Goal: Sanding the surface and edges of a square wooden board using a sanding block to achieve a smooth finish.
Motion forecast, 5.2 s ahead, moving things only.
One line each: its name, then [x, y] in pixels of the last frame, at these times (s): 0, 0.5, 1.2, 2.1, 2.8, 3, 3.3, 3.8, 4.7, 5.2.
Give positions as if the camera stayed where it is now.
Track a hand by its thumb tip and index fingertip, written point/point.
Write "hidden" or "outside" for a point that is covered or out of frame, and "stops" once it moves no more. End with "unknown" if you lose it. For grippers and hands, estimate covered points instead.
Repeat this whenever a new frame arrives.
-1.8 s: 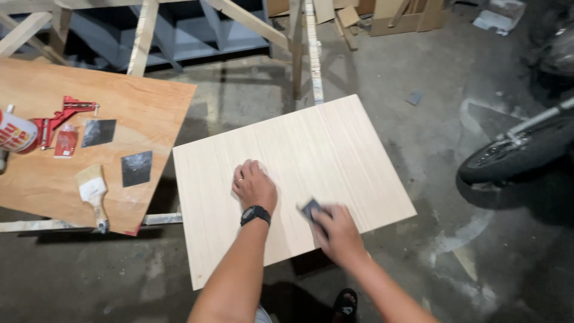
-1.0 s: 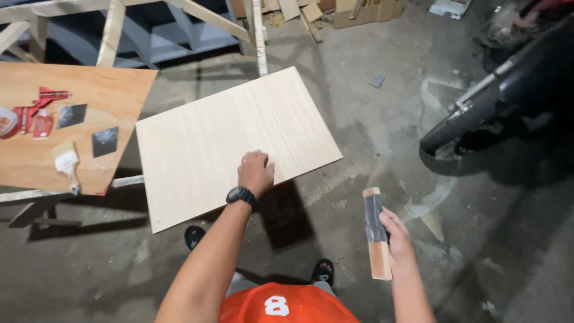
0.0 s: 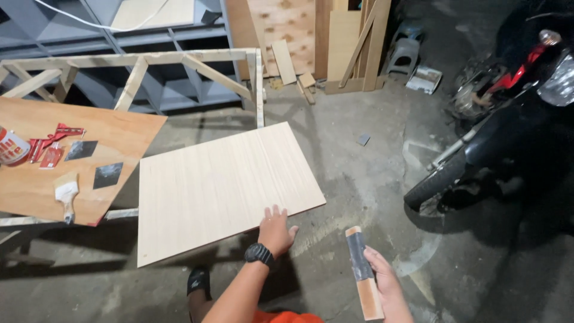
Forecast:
wooden sanding block wrapped in dark sandpaper: [363, 272] [344, 255] [308, 218] [278, 197] [264, 133] [262, 133] [284, 192] [268, 144] [261, 131] [278, 176]
left hand: [297, 227]/[285, 209] [276, 208]/[277, 204] [231, 170]/[227, 165] stops
right hand: [365, 252]/[360, 247] [340, 235]/[337, 232] [303, 201]/[302, 197] [275, 203]/[273, 191] [262, 138]/[260, 131] [259, 138]/[259, 130] [281, 197]/[279, 186] [268, 148]/[265, 141] [261, 138]/[258, 130] [277, 183]/[274, 175]

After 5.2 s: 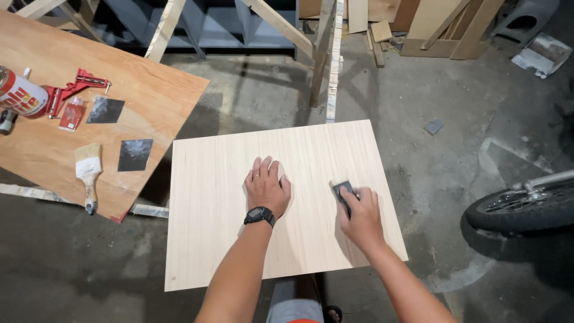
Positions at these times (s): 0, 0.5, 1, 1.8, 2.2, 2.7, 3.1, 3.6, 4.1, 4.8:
wooden sanding block wrapped in dark sandpaper: [346, 197] [334, 150] [335, 151] [353, 233] [353, 234] [358, 245] [347, 204] [336, 122] [356, 251] [335, 165]
right hand: [342, 206]/[341, 194] [330, 156]/[331, 144] [332, 158]/[331, 148] [346, 244]/[349, 227] [346, 246]/[349, 230] [351, 256]/[353, 242] [343, 212]/[344, 199] [333, 132]/[333, 119] [352, 261]/[352, 244] [334, 174]/[332, 160]

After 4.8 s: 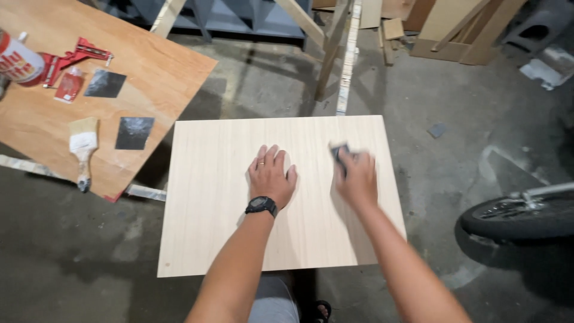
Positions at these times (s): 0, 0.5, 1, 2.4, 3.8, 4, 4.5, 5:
wooden sanding block wrapped in dark sandpaper: [342, 159] [347, 182] [345, 157] [335, 203] [315, 118] [334, 201] [341, 151] [355, 214]
right hand: [340, 168]/[339, 154] [346, 191]/[346, 178] [343, 167]/[343, 152] [336, 213]/[333, 200] [312, 129]/[312, 115] [333, 213]/[330, 198] [339, 159]/[340, 147] [350, 225]/[351, 210]

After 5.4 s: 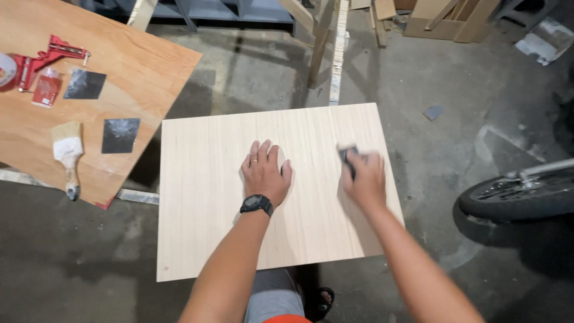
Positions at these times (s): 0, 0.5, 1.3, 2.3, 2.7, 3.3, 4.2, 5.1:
wooden sanding block wrapped in dark sandpaper: [350, 161] [351, 156] [395, 272] [354, 155] [349, 129] [337, 145] [335, 142] [335, 170]
left hand: [287, 164]/[276, 149] [287, 162]/[276, 146] [291, 159]/[276, 143] [310, 172]/[298, 150] [309, 172]/[297, 150] [311, 171]/[298, 150] [309, 170]/[299, 149] [304, 168]/[299, 149]
right hand: [347, 169]/[348, 157] [348, 166]/[349, 152] [387, 276]/[394, 257] [351, 162]/[350, 149] [344, 136]/[345, 124] [334, 154]/[332, 142] [332, 152]/[330, 140] [334, 180]/[330, 166]

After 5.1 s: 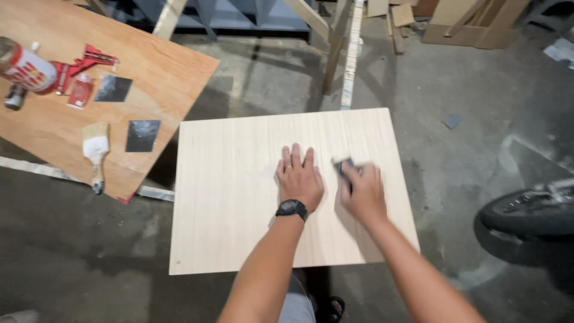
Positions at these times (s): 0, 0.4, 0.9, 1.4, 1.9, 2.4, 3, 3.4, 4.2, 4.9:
wooden sanding block wrapped in dark sandpaper: [347, 172] [339, 141] [358, 198] [352, 146] [360, 180] [361, 151] [367, 151] [365, 135] [369, 109] [382, 187]
right hand: [345, 182]/[341, 169] [339, 149]/[336, 137] [356, 208]/[353, 193] [353, 155]/[349, 142] [358, 190]/[356, 175] [358, 159]/[358, 147] [364, 159]/[365, 148] [363, 143]/[364, 131] [364, 115]/[365, 106] [378, 193]/[379, 181]

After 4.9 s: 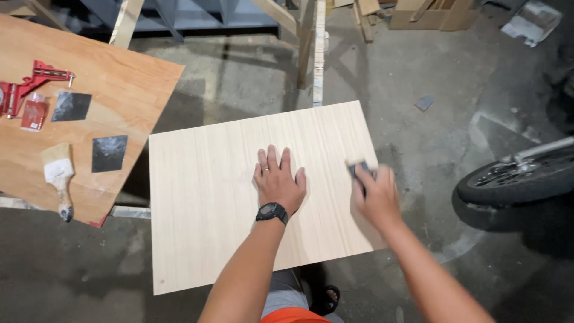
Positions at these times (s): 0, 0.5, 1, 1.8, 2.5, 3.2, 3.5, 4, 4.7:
wooden sanding block wrapped in dark sandpaper: [361, 177] [350, 137] [358, 169] [375, 222] [356, 143] [351, 96] [370, 176] [359, 123] [383, 223]
right hand: [358, 183]/[357, 172] [348, 144]/[347, 132] [358, 176]/[356, 165] [371, 232]/[369, 217] [354, 151]/[353, 139] [348, 103]/[348, 93] [367, 185]/[367, 171] [358, 130]/[359, 120] [378, 232]/[380, 215]

